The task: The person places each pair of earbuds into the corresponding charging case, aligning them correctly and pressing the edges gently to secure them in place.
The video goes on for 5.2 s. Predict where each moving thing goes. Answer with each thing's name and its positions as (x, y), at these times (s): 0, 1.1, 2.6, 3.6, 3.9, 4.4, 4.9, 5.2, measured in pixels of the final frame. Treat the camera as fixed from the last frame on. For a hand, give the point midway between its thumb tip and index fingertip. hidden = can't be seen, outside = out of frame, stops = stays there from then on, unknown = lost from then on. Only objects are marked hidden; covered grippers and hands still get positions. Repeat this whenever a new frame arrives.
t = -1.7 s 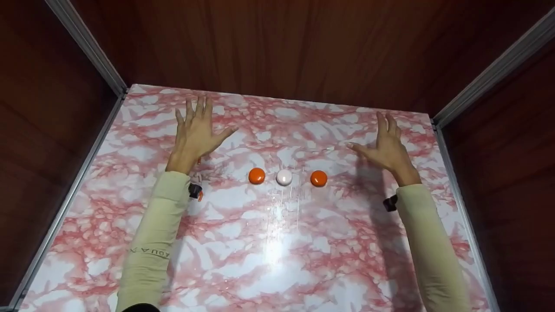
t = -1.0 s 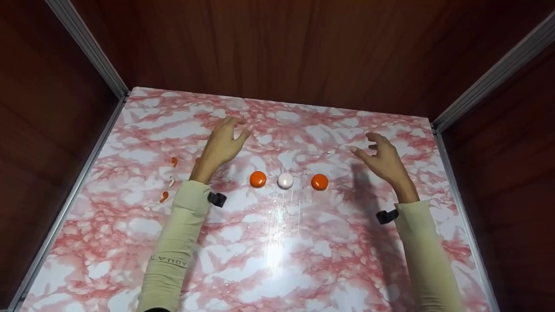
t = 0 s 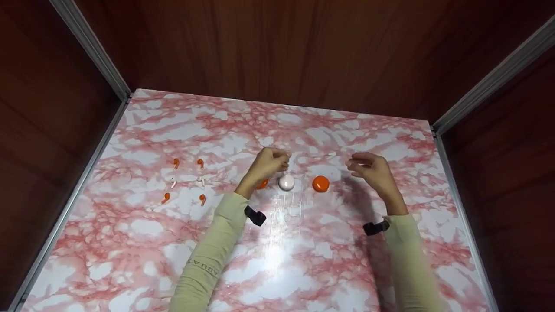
round orange charging case: (320, 184) (320, 184) (322, 184) (317, 183) (316, 182) (311, 184) (307, 186) (301, 186)
left hand: (294, 153) (318, 179) (320, 183) (319, 177) (317, 177) (313, 177) (311, 179) (306, 180)
right hand: (353, 157) (336, 174) (332, 179) (328, 181) (325, 180) (317, 183) (312, 184) (306, 185)

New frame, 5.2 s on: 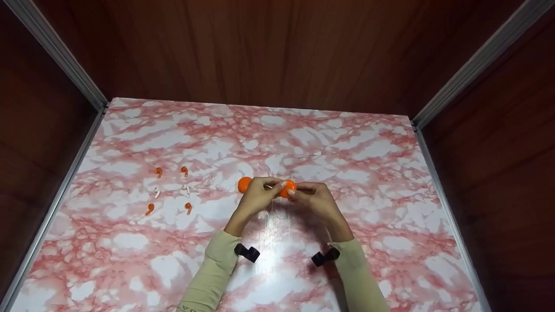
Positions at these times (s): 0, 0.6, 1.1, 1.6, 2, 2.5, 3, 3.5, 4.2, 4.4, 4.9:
round orange charging case: (287, 188) (281, 190) (277, 191) stops
left hand: (292, 181) (285, 183) (280, 183) (278, 181) (276, 182) (276, 183) (271, 179) (252, 176) (223, 184) (216, 187) (201, 193)
right hand: (293, 186) (286, 188) (283, 190) stops

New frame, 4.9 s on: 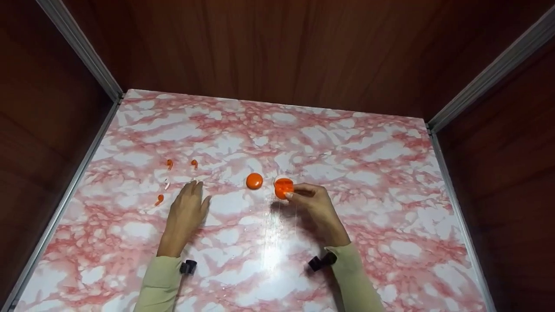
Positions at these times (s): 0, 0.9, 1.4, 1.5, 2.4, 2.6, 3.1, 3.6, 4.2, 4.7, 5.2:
orange earbud: hidden hidden hidden hidden hidden hidden hidden (210, 195) (244, 189) (259, 186) (270, 184)
left hand: (210, 187) (204, 197) (201, 193) (202, 192) (202, 193) (205, 197) (205, 196) (222, 188) (248, 183) (263, 179) (273, 178)

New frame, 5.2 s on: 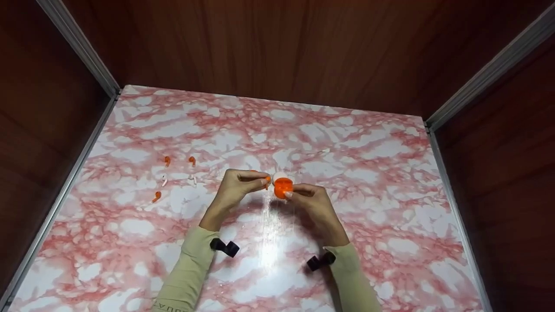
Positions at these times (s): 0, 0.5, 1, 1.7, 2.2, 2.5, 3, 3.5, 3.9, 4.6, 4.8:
orange earbud: (268, 181) (276, 178) (285, 178) (287, 182) (289, 184) (287, 186) hidden hidden hidden hidden hidden
left hand: (271, 175) (280, 171) (290, 173) (293, 176) (294, 178) (291, 178) (292, 180) (291, 183) (284, 176) (243, 172) (230, 172)

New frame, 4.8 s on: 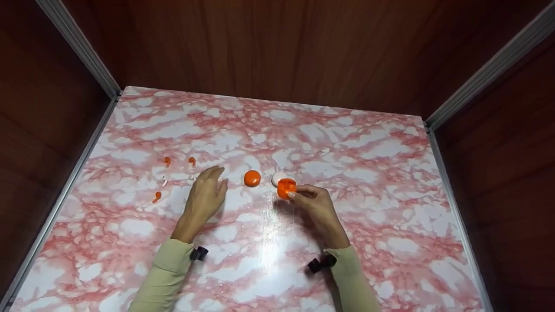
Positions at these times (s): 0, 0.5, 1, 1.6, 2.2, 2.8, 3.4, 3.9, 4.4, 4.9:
orange earbud: (157, 196) hidden hidden hidden hidden hidden (218, 178) (255, 176) (280, 175) (288, 180)
left hand: (229, 172) (191, 176) (165, 184) (164, 190) (164, 190) (175, 183) (221, 169) (256, 168) (281, 166) (291, 172)

